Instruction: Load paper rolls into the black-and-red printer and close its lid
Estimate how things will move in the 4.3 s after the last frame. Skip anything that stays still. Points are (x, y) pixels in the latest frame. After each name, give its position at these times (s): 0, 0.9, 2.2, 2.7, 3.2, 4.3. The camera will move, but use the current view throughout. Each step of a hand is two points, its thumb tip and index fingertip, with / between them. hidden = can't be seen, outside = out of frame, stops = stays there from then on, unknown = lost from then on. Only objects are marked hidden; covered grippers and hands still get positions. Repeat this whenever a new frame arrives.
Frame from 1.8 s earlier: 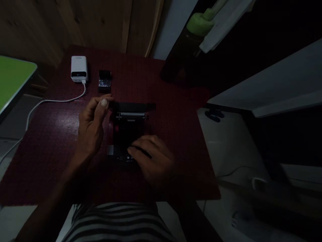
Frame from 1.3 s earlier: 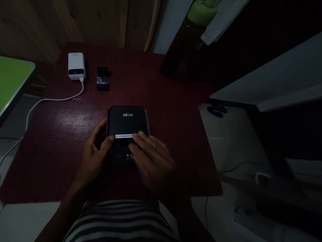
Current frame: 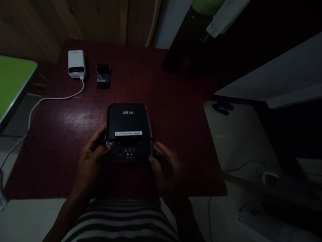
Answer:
black paper roll with white end: hidden hidden (182, 112) (168, 124) stops
black paper roll with white end: (158, 151) (158, 151) (158, 151) (158, 151) (165, 154) hidden
right hand: (151, 156)/(153, 143) (127, 121)/(120, 122) (172, 118)/(181, 108) (167, 134)/(172, 123) (165, 155)/(159, 145) (131, 128)/(120, 130)

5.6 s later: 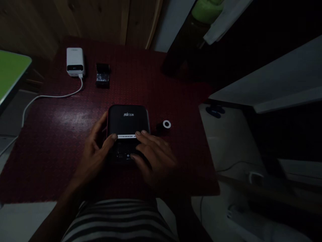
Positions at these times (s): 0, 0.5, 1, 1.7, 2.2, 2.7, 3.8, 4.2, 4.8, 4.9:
black paper roll with white end: (166, 126) (166, 126) (166, 126) (166, 126) (166, 126) (166, 126) (166, 126) (173, 126) (126, 126) (122, 126)
black paper roll with white end: hidden hidden hidden (128, 130) (122, 125) (181, 150) (159, 152) (159, 152) hidden hidden
left hand: (118, 131)/(110, 111) (111, 140)/(107, 122) (112, 140)/(108, 122) (112, 149)/(106, 124) (115, 155)/(106, 126) (114, 153)/(105, 126) unknown
right hand: (134, 151)/(131, 151) (148, 156)/(151, 142) (141, 162)/(148, 144) (146, 141)/(138, 135) (128, 127)/(119, 127) (172, 154)/(172, 142) (169, 155)/(170, 141) (170, 129)/(173, 123) (131, 128)/(124, 129) (129, 127)/(123, 131)

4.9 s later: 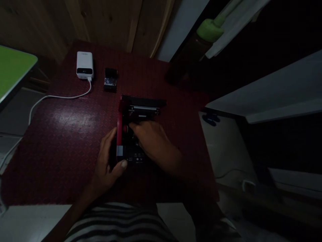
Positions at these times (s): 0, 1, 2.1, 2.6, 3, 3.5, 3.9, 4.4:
black paper roll with white end: (129, 130) hidden hidden hidden (137, 136) (135, 133) (133, 130) (131, 128)
left hand: (126, 159)/(117, 129) (125, 120)/(122, 118) (121, 146)/(118, 128) (122, 144)/(117, 127) (122, 144)/(118, 127) (125, 156)/(118, 129) stops
right hand: (137, 131)/(130, 135) (146, 150)/(138, 150) (154, 160)/(164, 142) (154, 160)/(167, 143) (156, 159)/(166, 143) (137, 130)/(130, 131) (134, 128)/(128, 126) (137, 131)/(130, 128)

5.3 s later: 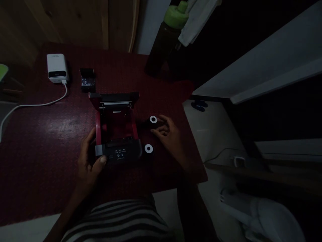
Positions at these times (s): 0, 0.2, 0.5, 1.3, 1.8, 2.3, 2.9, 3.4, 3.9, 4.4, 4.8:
left hand: (105, 153)/(94, 129) (105, 153)/(94, 129) (105, 154)/(94, 129) (106, 155)/(94, 129) (96, 144)/(92, 124) (95, 103)/(100, 108) (104, 133)/(97, 121) (103, 148)/(95, 130) (101, 146)/(95, 130) (100, 147)/(95, 129) (108, 157)/(94, 132)
right hand: (153, 131)/(155, 122) (156, 150)/(152, 142) (152, 151)/(149, 142) (119, 130)/(114, 135) (118, 144)/(111, 147) (123, 143)/(119, 149) (122, 148)/(119, 146) (135, 158)/(141, 140) (133, 160)/(136, 143) (133, 161)/(136, 142) (126, 134)/(116, 132)

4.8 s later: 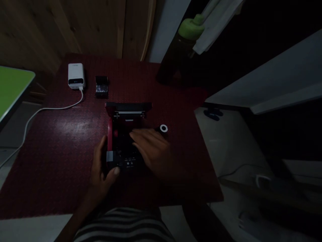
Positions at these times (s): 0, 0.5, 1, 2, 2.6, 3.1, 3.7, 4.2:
black paper roll with white end: (163, 129) (163, 129) (163, 129) (176, 133) (124, 136) (122, 135) hidden hidden
black paper roll with white end: hidden (121, 137) (177, 156) (159, 160) stops
left hand: (117, 163)/(105, 137) (118, 163)/(107, 137) (116, 161)/(106, 136) (116, 162)/(106, 136) (118, 163)/(107, 136) (119, 163)/(106, 137) (117, 163)/(107, 137) (107, 103)/(113, 111)
right hand: (137, 142)/(126, 139) (128, 138)/(121, 137) (171, 159)/(173, 150) (168, 135)/(167, 127) (132, 140)/(125, 139) (130, 135)/(124, 140) (134, 144)/(116, 145) (137, 154)/(126, 152)

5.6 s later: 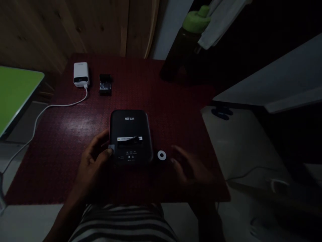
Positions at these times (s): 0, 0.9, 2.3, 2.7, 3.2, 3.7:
black paper roll with white end: hidden (130, 134) hidden hidden (143, 131) (161, 123)
black paper roll with white end: (161, 156) (171, 161) hidden hidden hidden (158, 147)
right hand: (173, 157)/(170, 146) (165, 161)/(161, 152) (132, 130)/(123, 131) (131, 130)/(125, 127) (144, 135)/(137, 130) (157, 124)/(160, 119)

